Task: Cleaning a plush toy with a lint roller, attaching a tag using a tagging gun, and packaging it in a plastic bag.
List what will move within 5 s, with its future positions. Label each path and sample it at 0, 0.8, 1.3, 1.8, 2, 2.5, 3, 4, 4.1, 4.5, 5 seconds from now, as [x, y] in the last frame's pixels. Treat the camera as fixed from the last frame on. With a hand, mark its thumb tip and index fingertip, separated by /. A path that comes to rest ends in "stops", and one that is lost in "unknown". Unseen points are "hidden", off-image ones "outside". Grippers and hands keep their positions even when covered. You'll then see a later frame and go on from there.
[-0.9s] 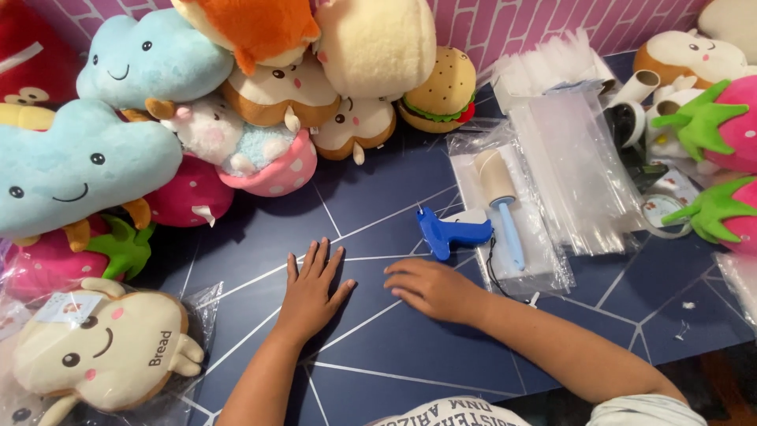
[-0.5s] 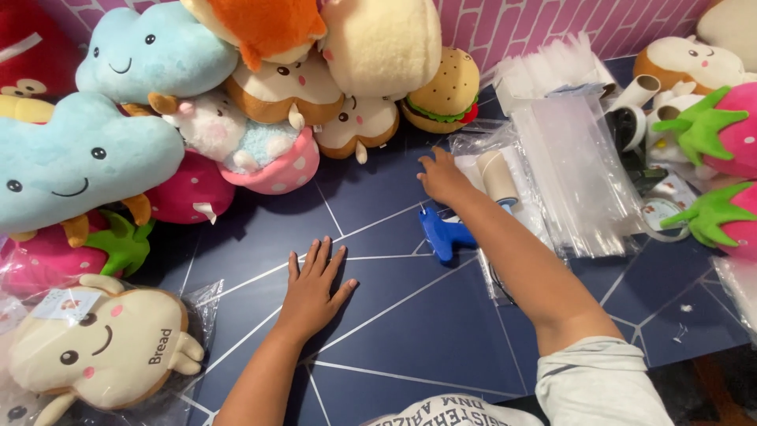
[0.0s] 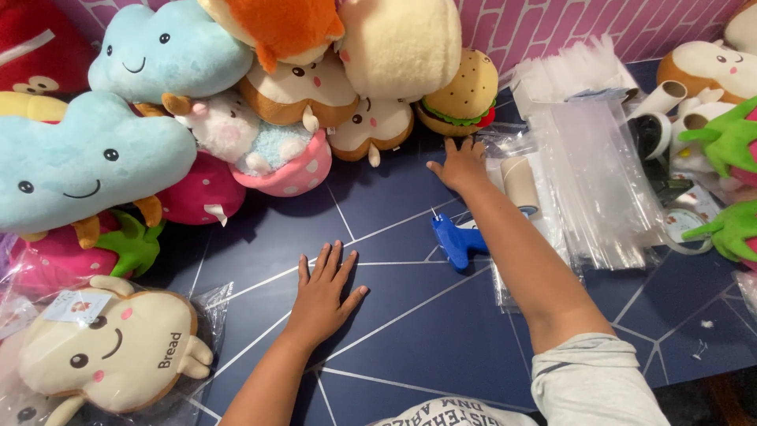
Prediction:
blue tagging gun: [457, 239] [457, 239] [457, 239] [457, 239] [457, 239] [473, 232] [511, 210] [495, 212] stops
lint roller with light blue handle: [523, 195] [523, 195] [523, 195] [523, 195] [523, 195] [523, 195] [566, 202] [549, 199] stops
left hand: [366, 287]/[356, 256] [337, 276]/[337, 252] [339, 278]/[339, 251] [337, 277]/[338, 252] [336, 278]/[336, 252] [336, 276]/[337, 253] [338, 277]/[338, 254] [338, 276]/[338, 253] [338, 277]/[337, 253] [334, 269]/[326, 245] [273, 155]/[250, 137]
right hand: [429, 161]/[451, 139] [396, 317]/[393, 280] [626, 405]/[632, 380] [603, 360]/[594, 359] [480, 330]/[467, 323] [448, 247]/[441, 223] [478, 221]/[481, 196] [416, 273]/[408, 247] [414, 272]/[407, 245] [429, 280]/[419, 256] [506, 227]/[502, 225]

